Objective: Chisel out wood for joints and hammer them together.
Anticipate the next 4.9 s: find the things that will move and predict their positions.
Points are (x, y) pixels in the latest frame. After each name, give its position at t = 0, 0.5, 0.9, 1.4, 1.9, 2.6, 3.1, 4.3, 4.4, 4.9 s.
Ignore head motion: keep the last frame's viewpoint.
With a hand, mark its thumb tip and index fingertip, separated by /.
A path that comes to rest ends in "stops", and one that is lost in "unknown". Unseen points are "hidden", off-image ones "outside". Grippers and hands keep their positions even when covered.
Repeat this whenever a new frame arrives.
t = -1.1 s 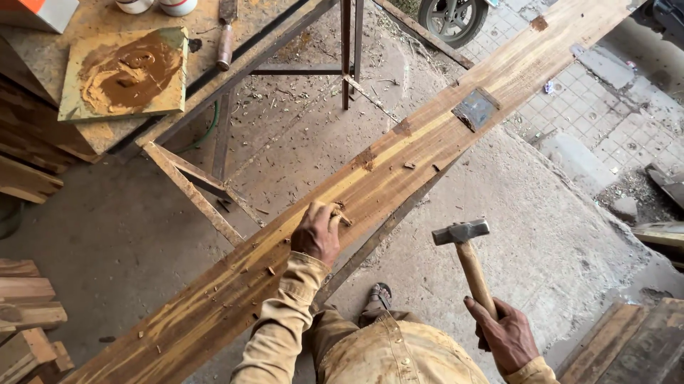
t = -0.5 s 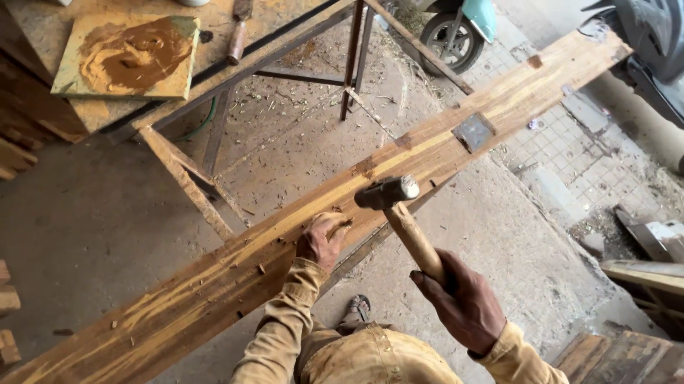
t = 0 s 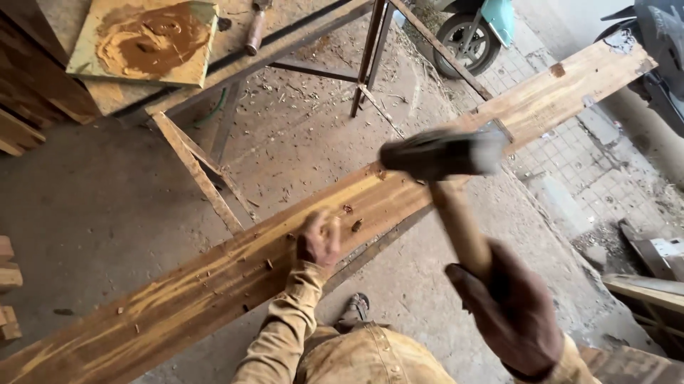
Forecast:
hammer with wooden handle: (453, 209) (446, 195) (402, 219) (391, 224) (387, 229) (430, 203) (427, 211) (446, 227) (451, 224) (450, 217)
left hand: (337, 218)/(335, 210) (317, 215)/(310, 204) (317, 212)/(311, 203) stops
right hand: (453, 273)/(456, 253) (461, 256)/(454, 240) (419, 261)/(427, 242) (411, 263)/(418, 246) (410, 272)/(420, 258) (444, 264)/(446, 244) (441, 270)/(444, 255) (444, 255)/(431, 257) (448, 249)/(433, 253) (439, 246)/(428, 252)

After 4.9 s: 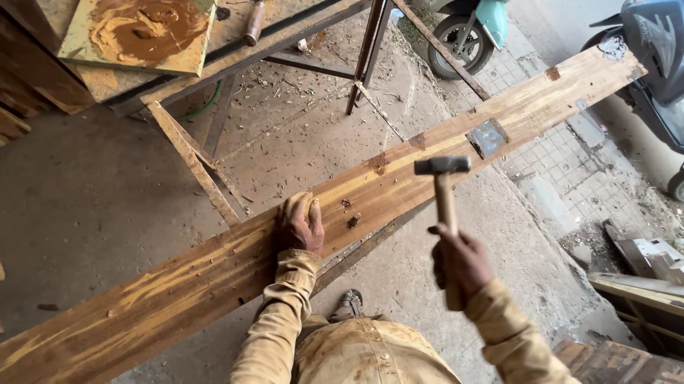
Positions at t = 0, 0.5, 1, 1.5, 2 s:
hammer with wooden handle: (446, 209) (415, 245) (393, 239) (386, 239) (394, 229)
left hand: (313, 201)/(310, 194) (317, 218)/(308, 207) (329, 244)/(308, 218) (326, 242)/(305, 218) (323, 244)/(303, 221)
right hand: (435, 238)/(424, 243) (422, 281)/(420, 285) (401, 273)/(407, 250) (398, 270)/(405, 251) (414, 265)/(424, 252)

